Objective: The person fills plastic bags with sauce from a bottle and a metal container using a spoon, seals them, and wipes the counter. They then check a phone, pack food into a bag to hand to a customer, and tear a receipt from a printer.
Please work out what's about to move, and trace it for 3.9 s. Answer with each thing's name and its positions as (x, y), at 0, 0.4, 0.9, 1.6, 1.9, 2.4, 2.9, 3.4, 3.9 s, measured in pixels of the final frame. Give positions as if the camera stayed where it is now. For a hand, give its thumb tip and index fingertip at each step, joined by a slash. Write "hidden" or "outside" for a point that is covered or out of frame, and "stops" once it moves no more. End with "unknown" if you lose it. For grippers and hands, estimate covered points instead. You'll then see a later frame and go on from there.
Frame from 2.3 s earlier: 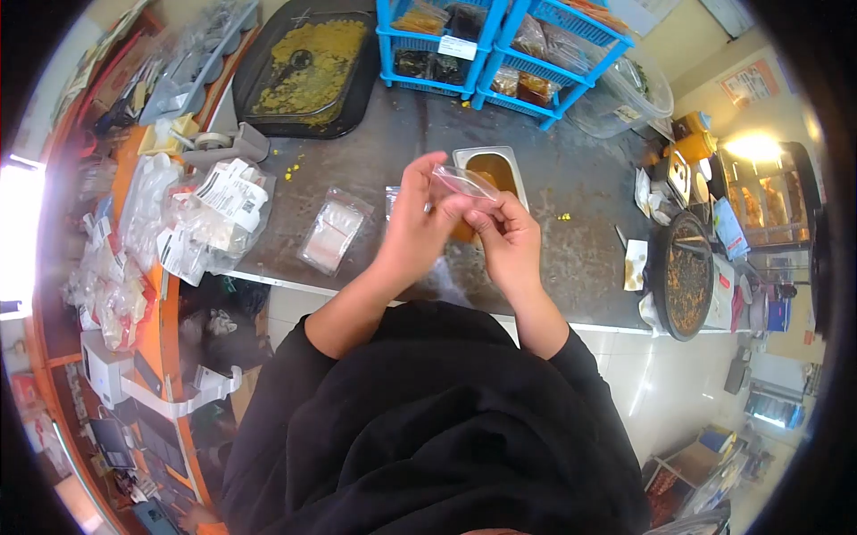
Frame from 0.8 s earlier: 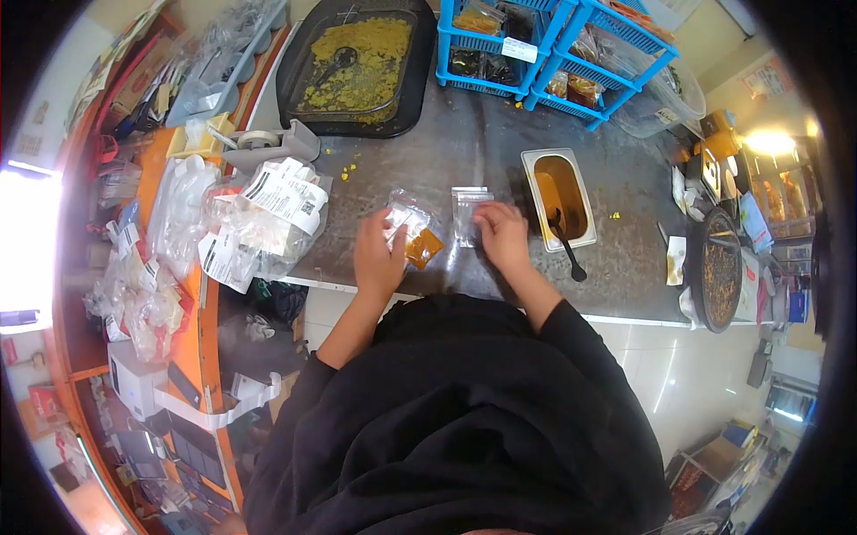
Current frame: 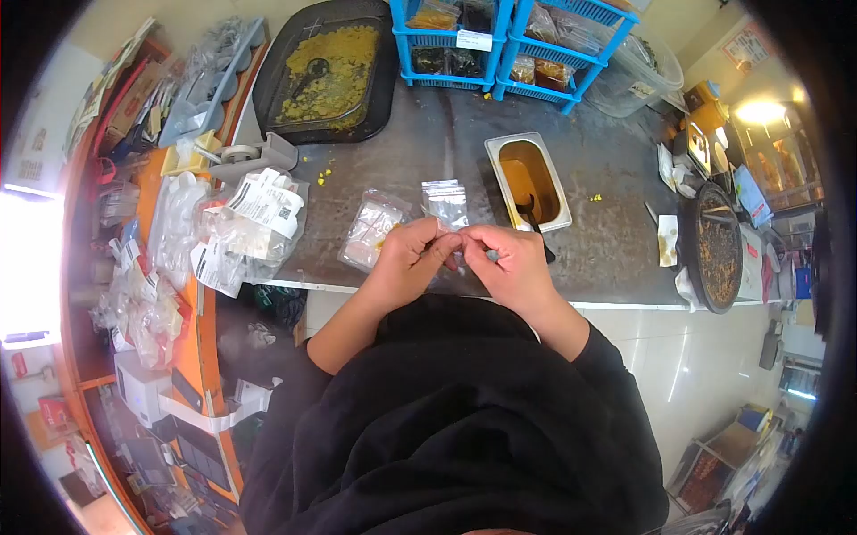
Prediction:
black plastic spoon: (534, 225) (534, 225) (543, 230) (552, 192) (564, 200) (579, 196) (626, 165) (613, 165) (539, 226)
small clear zip bag: (453, 249) (501, 251) (515, 220) (497, 197) (497, 193) (508, 188) (557, 171) (552, 169) (548, 174)
left hand: (456, 241)/(449, 249) (493, 228)/(484, 217) (522, 228)/(499, 174) (520, 219)/(462, 158) (522, 216)/(461, 153) (531, 210)/(477, 145) (577, 196)/(532, 117) (580, 191)/(528, 115) (570, 192)/(525, 117)
right hand: (468, 248)/(463, 236) (521, 268)/(510, 259) (571, 234)/(550, 224) (566, 194)/(559, 192) (581, 191)/(579, 185) (613, 187)/(610, 183) (672, 171)/(673, 164) (660, 170)/(657, 165) (571, 219)/(564, 209)

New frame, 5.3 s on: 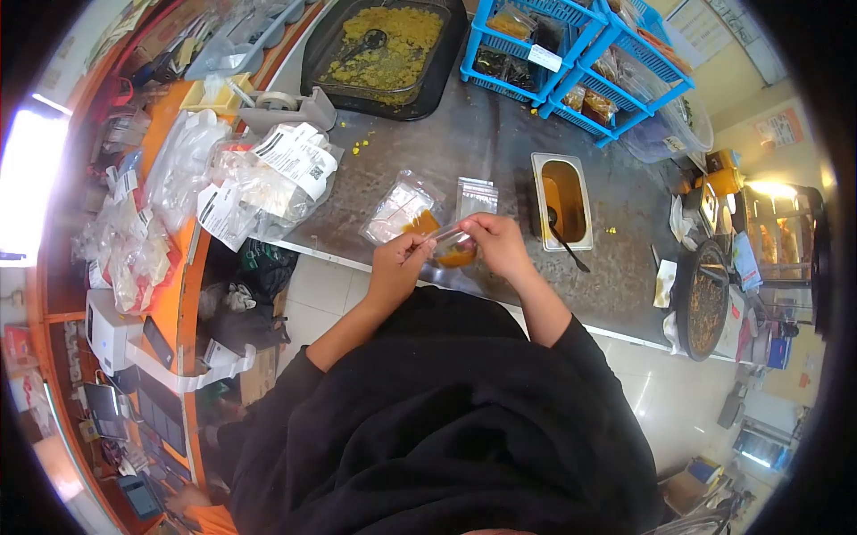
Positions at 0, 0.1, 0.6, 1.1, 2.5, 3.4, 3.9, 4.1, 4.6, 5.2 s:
black plastic spoon: (564, 242) (564, 242) (564, 242) (564, 242) (580, 225) (657, 213) (675, 230) (661, 211) (561, 255) (561, 255)
small clear zip bag: (453, 247) (434, 243) (426, 235) stops
small clear zip bag: (477, 198) (477, 198) (467, 214) (481, 252) (533, 213) (585, 206) (589, 204) (587, 203) (596, 206) (533, 229)
left hand: (430, 245)/(430, 247) (420, 239)/(419, 241) (445, 227)/(442, 212) (491, 235)/(485, 247) (566, 233)/(528, 165) (608, 227)/(595, 154) (615, 223)/(598, 150) (614, 225)/(593, 149) (623, 227)/(611, 150) (540, 213)/(540, 206)
right hand: (462, 224)/(460, 228) (470, 216)/(468, 214) (481, 204)/(471, 209) (490, 247)/(494, 232) (595, 222)/(590, 219) (691, 219)/(689, 211) (699, 256)/(703, 246) (693, 228)/(689, 222) (609, 230)/(616, 217) (563, 215)/(562, 208)

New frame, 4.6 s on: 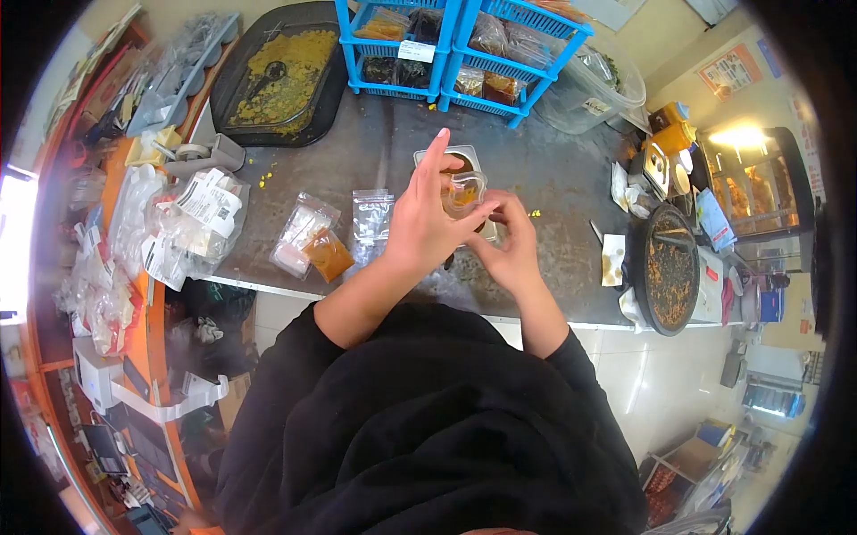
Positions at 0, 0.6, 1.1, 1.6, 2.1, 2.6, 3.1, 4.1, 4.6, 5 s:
small clear zip bag: (462, 195) (392, 235) (327, 263) (345, 267) hidden hidden hidden hidden (338, 258) (338, 258)
left hand: (491, 212)/(439, 132) (373, 220)/(376, 213) (288, 273)/(294, 267) (237, 345)/(237, 337) (143, 376)/(130, 381) (141, 375)/(128, 379) (139, 375)/(124, 380) (137, 366)/(123, 361) (154, 348)/(144, 336) (194, 312)/(182, 293)
right hand: (481, 218)/(482, 203) (402, 216)/(402, 209) (328, 249)/(331, 250) (339, 253)/(339, 257) (260, 235)/(270, 219) (176, 240)/(181, 224) (170, 242)/(174, 227) (200, 249)/(203, 240) (330, 220)/(333, 211) (365, 223)/(368, 220)

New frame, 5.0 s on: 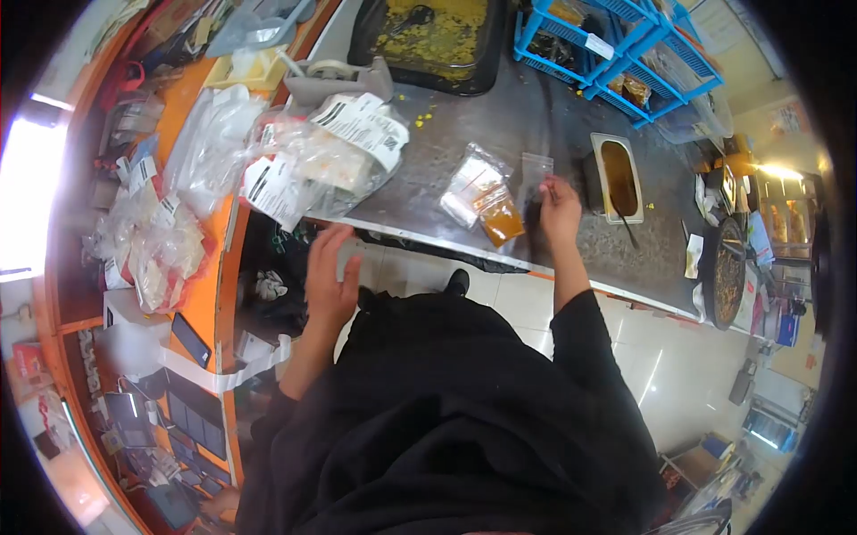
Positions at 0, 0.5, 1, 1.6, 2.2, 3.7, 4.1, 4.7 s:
black plastic spoon: (625, 225) (625, 225) (625, 225) (625, 225) (640, 200) (694, 185) (711, 180) (710, 180)
small clear zip bag: (537, 178) (590, 228) (637, 196) (667, 201) (621, 177) (661, 155) (668, 157) (670, 155)
left hand: (358, 256)/(347, 229) (545, 225)/(533, 233) (606, 195)/(596, 195) (655, 195)/(654, 186) (603, 143)/(609, 160) (647, 194)/(643, 126) (658, 192)/(654, 126) (662, 184)/(658, 118)
right hand: (545, 186)/(547, 184) (578, 215)/(583, 203) (622, 197)/(623, 189) (642, 209)/(645, 201) (639, 208)/(638, 199) (717, 199)/(713, 193) (729, 206)/(729, 201) (728, 206)/(728, 201)

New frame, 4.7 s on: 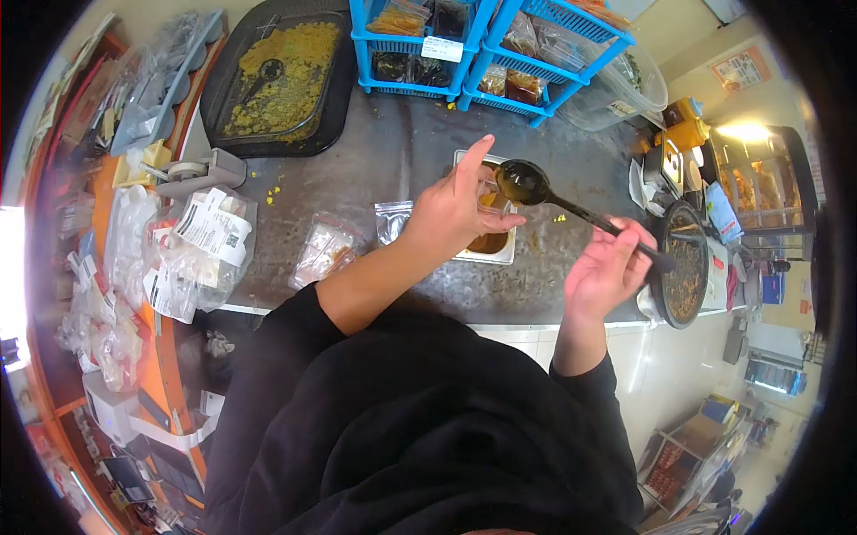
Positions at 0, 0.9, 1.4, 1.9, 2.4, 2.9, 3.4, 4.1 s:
black plastic spoon: (583, 214) (454, 275) stops
small clear zip bag: (491, 201) (485, 208) (415, 255) (375, 287) (360, 283) (369, 294) stops
small clear zip bag: (392, 221) (392, 221) (392, 221) (392, 221) (392, 231) (349, 280) (362, 311) (398, 323)
left hand: (519, 224)/(486, 138) (488, 210)/(460, 152) (394, 274)/(396, 267) (352, 296)/(348, 298) (338, 280)/(326, 261) (342, 297)/(341, 294) (362, 306)/(358, 323) (423, 351)/(427, 319)
right hand: (632, 236)/(634, 226) (497, 223)/(501, 221) (422, 276)/(421, 266) (384, 281)/(381, 275) (390, 245)/(392, 232) (362, 271)/(364, 272) (368, 308)/(368, 300) (421, 328)/(406, 314)

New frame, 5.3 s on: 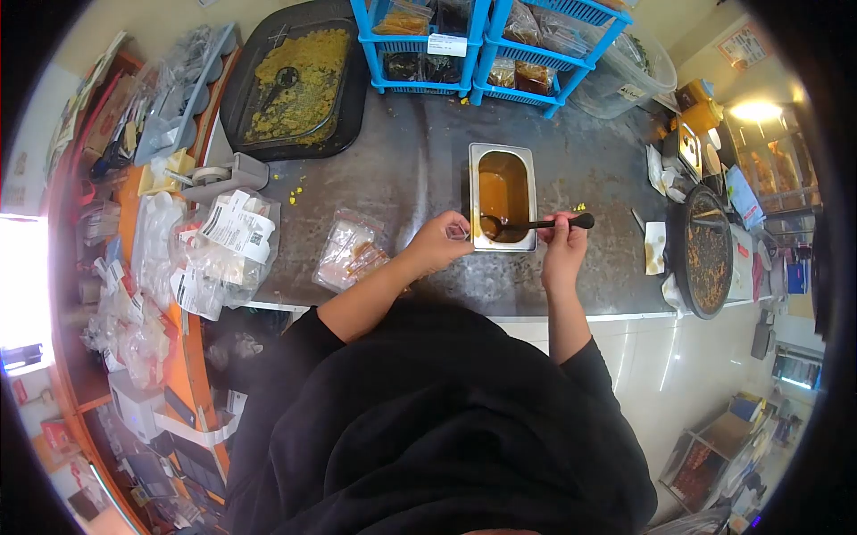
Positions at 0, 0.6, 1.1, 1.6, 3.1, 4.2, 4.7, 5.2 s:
black plastic spoon: (536, 225) (549, 211) (591, 174) (601, 177) (494, 232) stops
small clear zip bag: (457, 233) (435, 206) (501, 179) (507, 172) (433, 250) (378, 284) stops
stained white napkin: (655, 247) (655, 247) (655, 247) (655, 247) (655, 247) (661, 253) (632, 244) (467, 310)
left hand: (472, 249)/(467, 231) (459, 218)/(447, 189) (519, 190)/(505, 161) (523, 183)/(507, 151) (410, 248)/(392, 208) (349, 266)/(330, 243) (409, 259)/(403, 225) (442, 326)/(454, 297)
right hand: (561, 217)/(559, 214) (595, 207)/(590, 204) (655, 175)/(651, 167) (675, 215)/(677, 198) (449, 245)/(452, 239) (642, 238)/(651, 230) (632, 254)/(630, 249) (465, 315)/(466, 304)

